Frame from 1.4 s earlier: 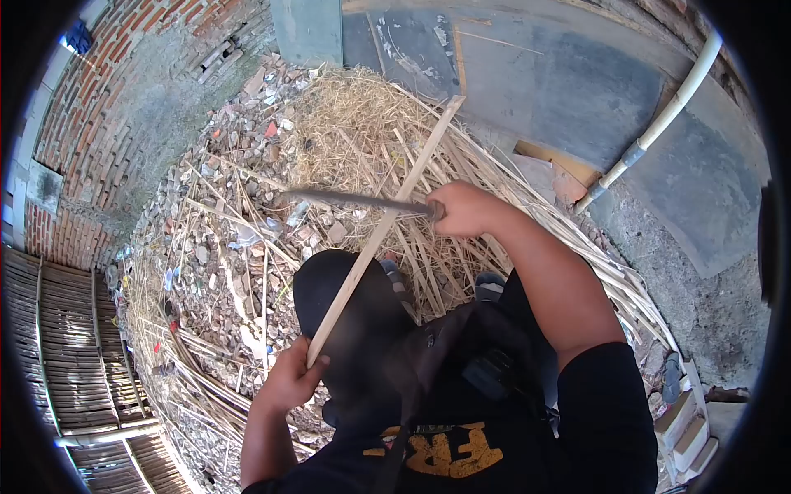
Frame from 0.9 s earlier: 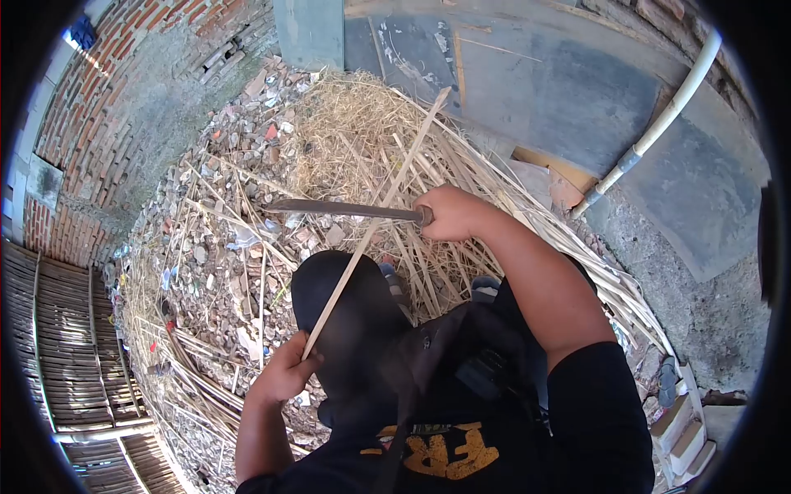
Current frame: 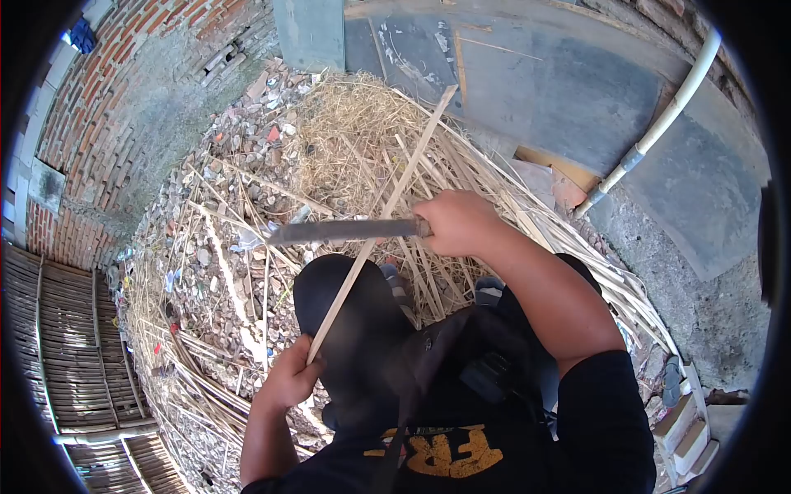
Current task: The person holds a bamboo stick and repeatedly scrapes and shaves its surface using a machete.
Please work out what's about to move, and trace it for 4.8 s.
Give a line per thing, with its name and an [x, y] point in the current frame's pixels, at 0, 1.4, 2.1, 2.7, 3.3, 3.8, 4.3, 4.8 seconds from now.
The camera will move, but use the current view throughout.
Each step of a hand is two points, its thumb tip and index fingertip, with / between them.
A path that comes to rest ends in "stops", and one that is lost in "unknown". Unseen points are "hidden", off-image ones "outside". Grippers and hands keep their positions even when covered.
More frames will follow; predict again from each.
flat bamboo stick: [383, 219] [388, 249] [384, 249] [369, 246] [381, 168] [449, 150] [438, 183] [414, 124]
dark steel machete: [353, 230] [408, 155] [412, 148] [398, 195] [526, 93] [540, 88] [534, 86] [525, 56]
left hand: [322, 361]/[316, 360] [306, 389]/[304, 387] [299, 392]/[299, 393] [287, 385]/[283, 400] [307, 373]/[297, 354] [401, 459]/[324, 272] [386, 458]/[314, 288] [353, 350]/[322, 265]
right hand: [436, 232]/[432, 221] [481, 190]/[469, 177] [487, 185]/[478, 169] [486, 198]/[474, 182] [520, 144]/[524, 139] [529, 142]/[534, 142] [530, 146]/[536, 147] [522, 141]/[530, 142]

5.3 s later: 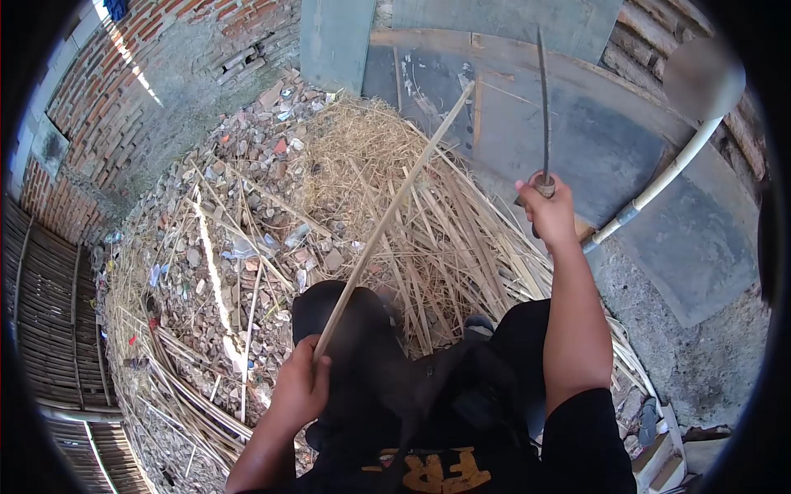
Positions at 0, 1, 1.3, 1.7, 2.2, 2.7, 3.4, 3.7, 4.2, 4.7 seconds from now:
flat bamboo stick: [389, 215] [387, 257] [401, 273] [399, 265] [390, 262] [390, 259] [397, 251] [395, 261] [402, 256] [404, 265]
dark steel machete: [546, 117] [414, 193] [395, 232] [398, 226] [404, 210] [419, 197] [411, 210] [384, 242] [384, 250] [411, 227]
left hand: [325, 357]/[321, 342] [313, 380]/[305, 378] [314, 382]/[305, 376] [319, 375]/[308, 377] [317, 375]/[308, 377] [315, 377]/[306, 379] [318, 374]/[309, 376] [317, 374]/[307, 377] stops
right hand: [519, 186]/[528, 190] [456, 251]/[453, 245] [452, 273]/[451, 266] [449, 277]/[450, 269] [457, 257]/[454, 247] [468, 251]/[464, 241] [466, 259]/[465, 250] [461, 263]/[458, 254] [466, 261]/[463, 251] [483, 251]/[476, 238]

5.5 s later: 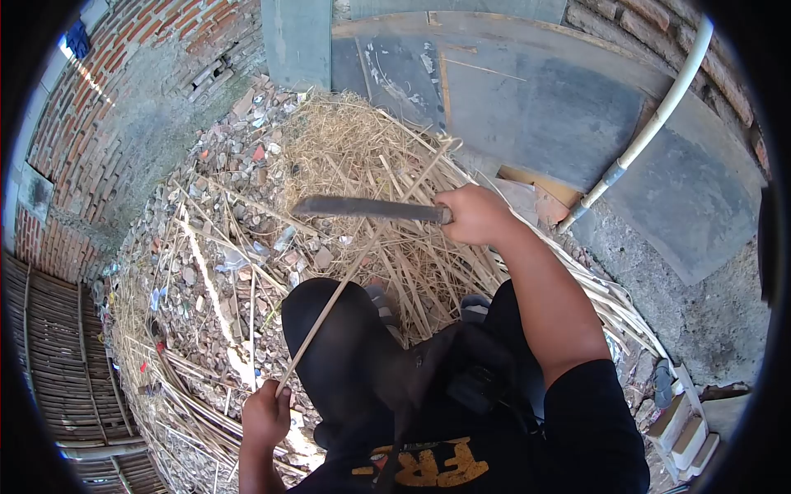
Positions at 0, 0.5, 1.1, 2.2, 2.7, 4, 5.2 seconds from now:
flat bamboo stick: [358, 262] [364, 269] [348, 251] [371, 255] [376, 249] [376, 259] [362, 275]
dark steel machete: [376, 209] [383, 217] [460, 107] [351, 243] [375, 199] [392, 212] [451, 131]
left hand: [284, 390]/[278, 396] [280, 393]/[275, 403] [288, 394]/[288, 407] [312, 376]/[304, 382] [312, 375]/[303, 379] [301, 387]/[293, 396] [289, 406]/[284, 415]
right hand: [456, 222]/[447, 211] [468, 220]/[457, 205] [474, 179]/[475, 163] [431, 249]/[429, 240] [449, 231]/[442, 224] [473, 220]/[464, 204] [496, 190]/[501, 179]

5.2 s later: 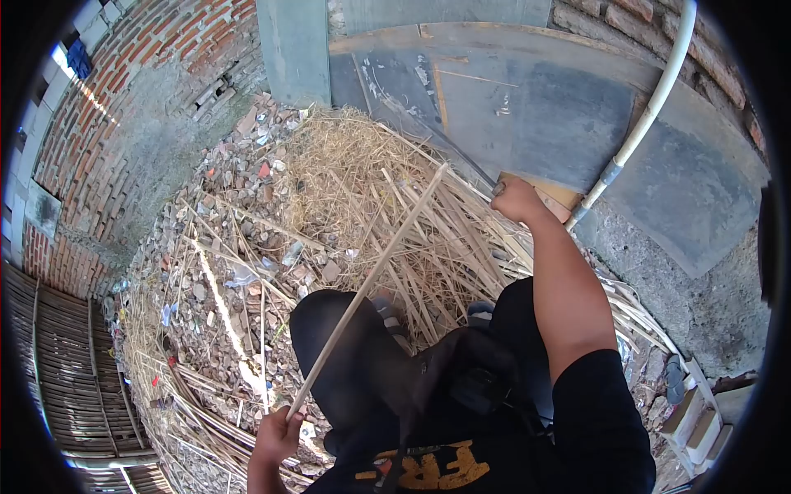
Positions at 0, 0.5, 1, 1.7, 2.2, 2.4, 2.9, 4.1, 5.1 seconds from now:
flat bamboo stick: [367, 287] [363, 251] [351, 248] [366, 260] [368, 261] [374, 258] [376, 259] [371, 258] [379, 261]
dark steel machete: [447, 142] [430, 124] [360, 234] [371, 206] [363, 224] [344, 274] [360, 239] [377, 203] [363, 239]
left hand: [299, 414]/[294, 423] [325, 382]/[313, 384] [332, 372]/[310, 378] [328, 375]/[309, 377] [328, 382]/[315, 382] [328, 384]/[317, 382] [325, 386]/[319, 381] [319, 400]/[319, 389] [322, 396]/[313, 390]
right hand: [494, 197]/[498, 186] [460, 194]/[474, 178] [425, 256]/[425, 242] [423, 248]/[418, 238] [423, 254]/[421, 247] [418, 262]/[415, 250] [429, 246]/[426, 237] [449, 226]/[442, 214] [438, 251]/[429, 236]

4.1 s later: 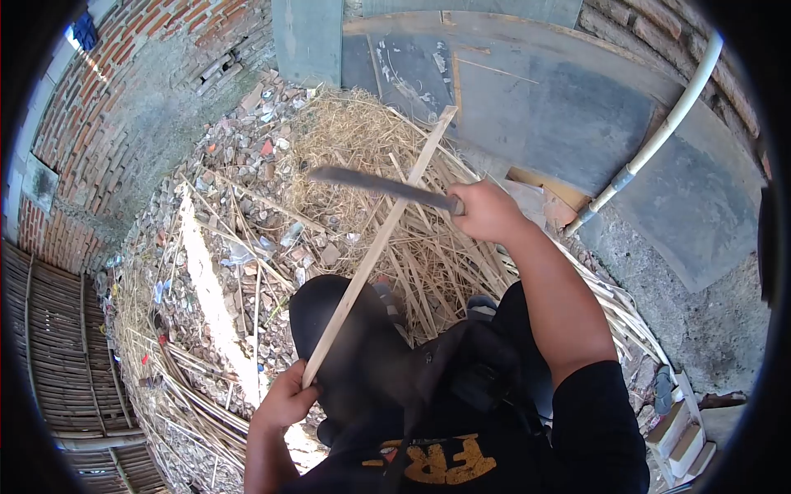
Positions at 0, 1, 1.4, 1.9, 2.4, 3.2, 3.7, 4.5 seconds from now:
dark steel machete: [389, 188] [372, 224] [361, 230] [349, 272] [355, 279] [371, 234] [378, 243] [483, 113]
left hand: [316, 390]/[317, 379] [320, 386]/[311, 380] [318, 388]/[308, 378] [321, 382]/[308, 377] [319, 382]/[309, 376] [318, 389]/[306, 379] [312, 400]/[302, 391] [310, 397]/[300, 393]
right hand: [462, 217]/[456, 204] [449, 242]/[441, 226] [434, 250]/[429, 244] [428, 259]/[423, 249] [433, 255]/[427, 244] [455, 230]/[444, 220] [463, 225]/[450, 212] [499, 178]/[504, 166]

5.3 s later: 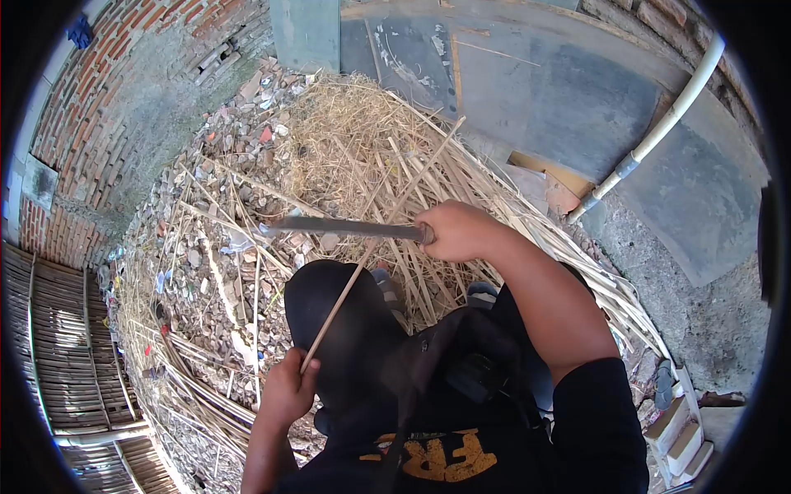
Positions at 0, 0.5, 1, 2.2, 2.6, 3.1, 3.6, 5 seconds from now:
dark steel machete: [353, 227] [351, 242] [375, 187] [359, 217] [360, 201] [349, 239] [351, 230] [400, 160]
right hand: [429, 244]/[436, 228] [431, 248]/[428, 234] [435, 235]/[436, 229] [441, 233]/[434, 218] [436, 229]/[433, 216] [436, 241]/[428, 225] [433, 239]/[433, 230] [452, 211]/[448, 205]

